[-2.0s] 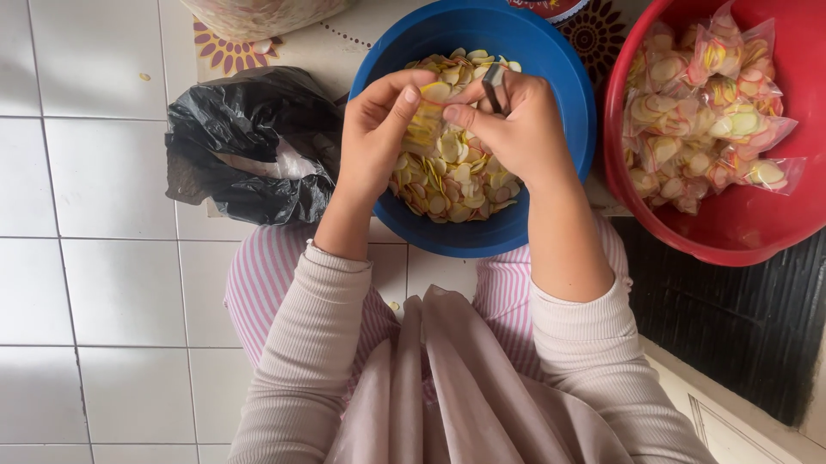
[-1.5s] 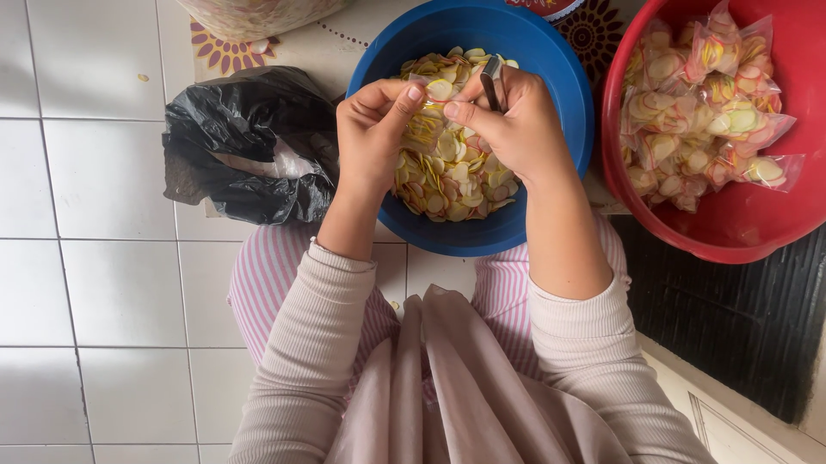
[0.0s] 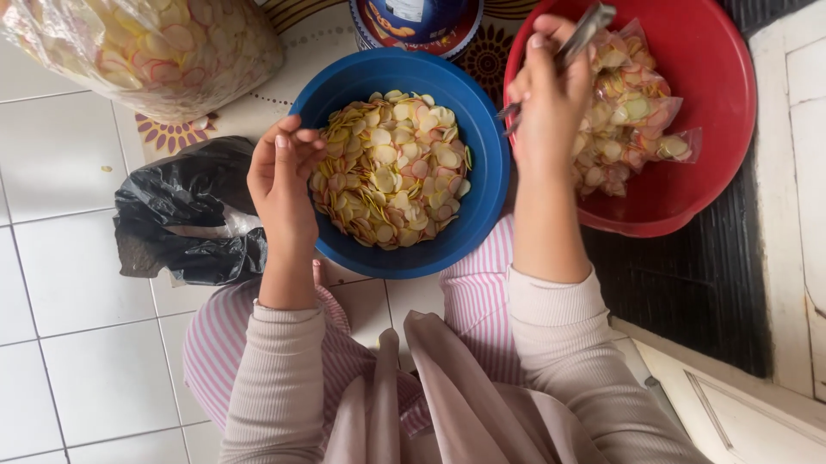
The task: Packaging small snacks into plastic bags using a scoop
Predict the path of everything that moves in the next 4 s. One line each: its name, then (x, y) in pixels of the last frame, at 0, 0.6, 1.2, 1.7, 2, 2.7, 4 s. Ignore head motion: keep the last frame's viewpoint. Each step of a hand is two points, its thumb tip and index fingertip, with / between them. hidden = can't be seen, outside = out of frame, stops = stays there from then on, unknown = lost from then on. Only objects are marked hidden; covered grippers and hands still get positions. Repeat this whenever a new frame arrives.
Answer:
metal tongs: (563, 59) (373, 155) (387, 146) (380, 144) (337, 193) (397, 155) (365, 191)
small clear zip bag: hidden hidden hidden (224, 211) (288, 231) (363, 176) (339, 201)
left hand: (281, 139)/(297, 124) (178, 206)/(198, 216) (254, 211)/(223, 187) (204, 199)/(197, 200) (244, 224)/(247, 218) (320, 180)/(348, 171) (370, 221)/(350, 172)
right hand: (533, 42)/(533, 31) (353, 163)/(357, 165) (366, 143)/(371, 149) (356, 152)/(363, 154) (313, 234)/(303, 201) (366, 152)/(369, 162) (351, 198)/(390, 194)

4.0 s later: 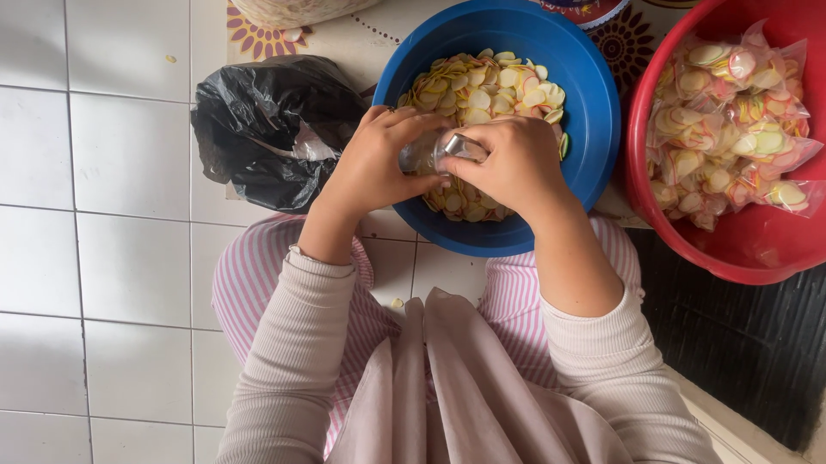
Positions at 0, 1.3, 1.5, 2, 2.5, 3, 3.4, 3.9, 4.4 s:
metal tongs: (457, 150) (493, 100) (541, 81) (536, 71) (531, 61) (553, 47) (534, 64) (535, 67) (521, 79)
small clear zip bag: (426, 152) (424, 133) (421, 130) (426, 125) (415, 109) (422, 115) (435, 114) (428, 101) (427, 101)
left hand: (451, 183)/(448, 124) (446, 169)/(439, 101) (445, 164)/(430, 96) (463, 148)/(440, 91) (441, 128)/(415, 76) (451, 138)/(422, 84) (470, 132)/(440, 85) (454, 118)/(428, 70) (457, 117)/(430, 70)
right hand: (439, 152)/(483, 159) (483, 98)/(482, 85) (541, 66)/(542, 55) (542, 55)/(556, 26) (539, 46)/(555, 40) (565, 19)/(589, 10) (539, 45)/(582, 27) (539, 50)/(560, 36) (526, 63)/(540, 54)

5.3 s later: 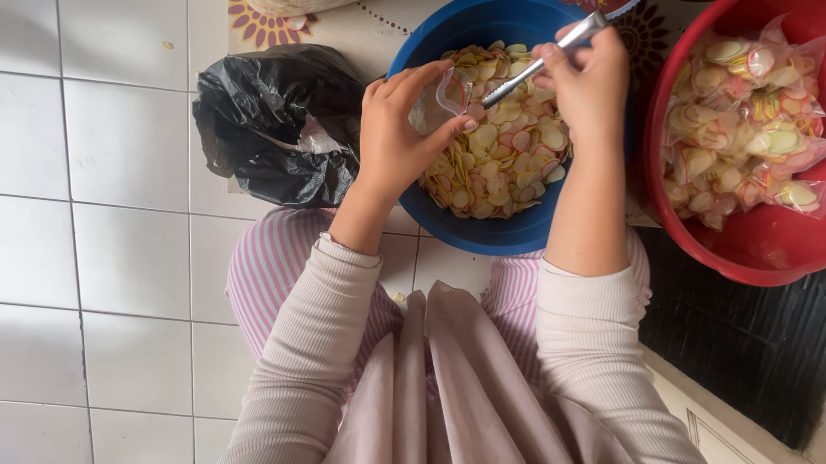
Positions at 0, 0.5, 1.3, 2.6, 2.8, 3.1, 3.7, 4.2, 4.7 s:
metal tongs: (542, 62) (526, 66) (525, 77) (527, 75) (525, 72) (537, 68) (554, 71) (595, 47) (525, 67)
small clear zip bag: (443, 99) (422, 105) (437, 107) (417, 91) (416, 90) (429, 95) (468, 124) (456, 104) (424, 96)
left hand: (474, 121)/(448, 69) (454, 131)/(426, 74) (469, 131)/(443, 77) (441, 110)/(418, 57) (440, 111)/(416, 58) (456, 116)/(432, 64) (493, 147)/(480, 91) (485, 126)/(465, 75) (427, 104)/(438, 59)
right hand: (550, 49)/(560, 37) (534, 48)/(540, 40) (526, 61)/(532, 57) (524, 66)/(525, 64) (517, 65)/(516, 68) (539, 53)/(542, 54) (553, 48)/(559, 54) (602, 33)/(611, 26) (540, 46)/(545, 44)

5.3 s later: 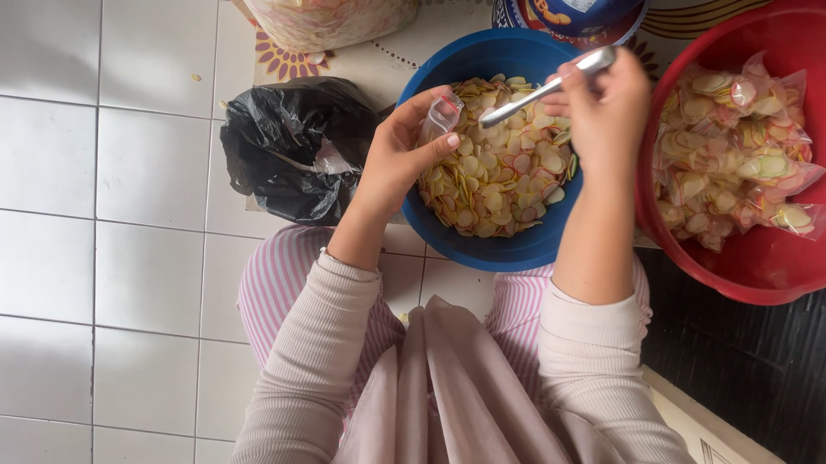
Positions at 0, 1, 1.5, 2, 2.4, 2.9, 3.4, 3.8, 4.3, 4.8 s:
metal tongs: (547, 88) (577, 84) (534, 101) (552, 87) (511, 107) (512, 119) (538, 100) (580, 82) (555, 89) (534, 71)
small clear zip bag: (439, 120) (461, 125) (453, 123) (433, 114) (434, 114) (438, 115) (436, 114) (460, 130) (463, 128) (441, 122)
left hand: (456, 140)/(448, 92) (488, 145)/(471, 94) (484, 141)/(461, 92) (457, 130)/(434, 88) (457, 131)/(436, 88) (461, 131)/(442, 91) (457, 132)/(437, 88) (483, 150)/(467, 104) (488, 148)/(473, 101) (464, 139)/(444, 99)
right hand: (565, 65)/(575, 67) (613, 65)/(628, 71) (540, 89)/(555, 85) (568, 75)/(573, 66) (512, 99)/(520, 93) (518, 108)/(525, 100) (549, 79)/(562, 78) (603, 55)/(625, 52) (561, 72)/(586, 63) (529, 78)/(532, 62)

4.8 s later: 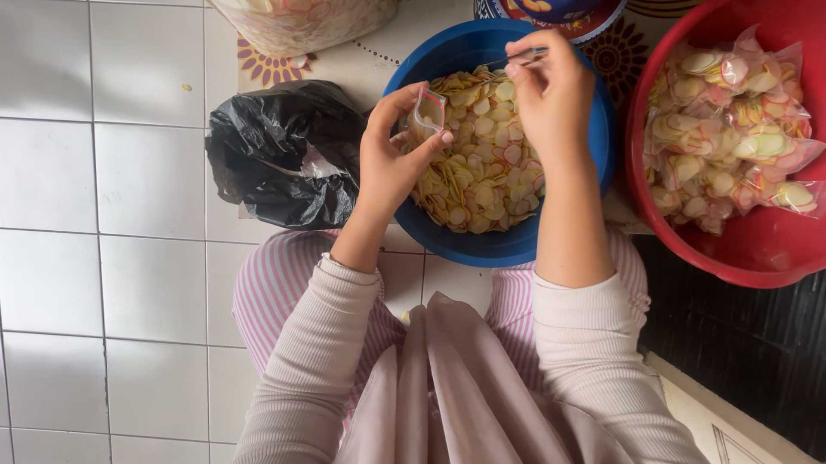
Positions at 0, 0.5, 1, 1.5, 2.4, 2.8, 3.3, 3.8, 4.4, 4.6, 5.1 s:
metal tongs: (516, 61) (499, 98) (558, 70) (536, 78) (526, 73) (542, 77) (549, 76) (508, 89) (531, 82) (528, 78) (501, 81)
small clear zip bag: (425, 119) (426, 119) (435, 121) (445, 124) (430, 119) (456, 131) (427, 111) (420, 119) (466, 134) (460, 127) (419, 112)
left hand: (449, 134)/(425, 95) (449, 139)/(429, 93) (458, 141)/(438, 97) (470, 145)/(452, 101) (452, 138)/(432, 92) (481, 153)/(465, 102) (444, 125)/(431, 86) (441, 139)/(423, 92) (495, 157)/(479, 107) (488, 145)/(469, 97) (445, 124)/(422, 86)
right hand: (512, 68)/(513, 52) (493, 95)/(498, 91) (571, 48)/(587, 47) (552, 59)/(569, 54) (540, 51)/(548, 47) (557, 49)/(569, 51) (556, 61)/(565, 52) (515, 68)/(524, 68) (537, 56)/(558, 56) (531, 60)/(549, 51) (508, 67)/(515, 62)

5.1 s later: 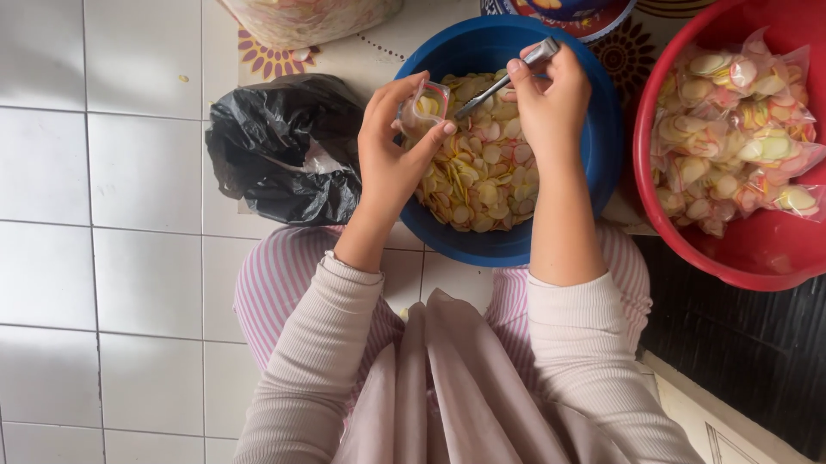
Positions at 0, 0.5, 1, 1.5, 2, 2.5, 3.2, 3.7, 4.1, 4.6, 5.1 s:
metal tongs: (507, 79) (513, 79) (557, 71) (523, 73) (481, 79) (606, 56) (496, 93) (551, 74) (553, 74) (513, 81) (531, 76)
small clear zip bag: (425, 108) (421, 110) (452, 119) (408, 103) (406, 106) (435, 116) (428, 110) (448, 122) (437, 105) (423, 104) (451, 125)
left hand: (451, 121)/(429, 82) (446, 121)/(423, 80) (480, 135)/(460, 90) (425, 120)/(409, 71) (423, 125)/(408, 75) (459, 135)/(440, 86) (451, 126)/(432, 80) (474, 139)/(455, 92) (460, 121)/(441, 77) (445, 119)/(427, 75) (480, 140)/(465, 96)
right hand: (515, 64)/(521, 59) (523, 58)/(531, 60) (574, 56)/(594, 48) (524, 64)/(532, 54) (477, 75)/(478, 71) (637, 31)/(643, 28) (490, 87)/(493, 79) (556, 57)/(575, 51) (552, 60)/(565, 48) (516, 64)/(521, 65) (540, 57)/(551, 53)

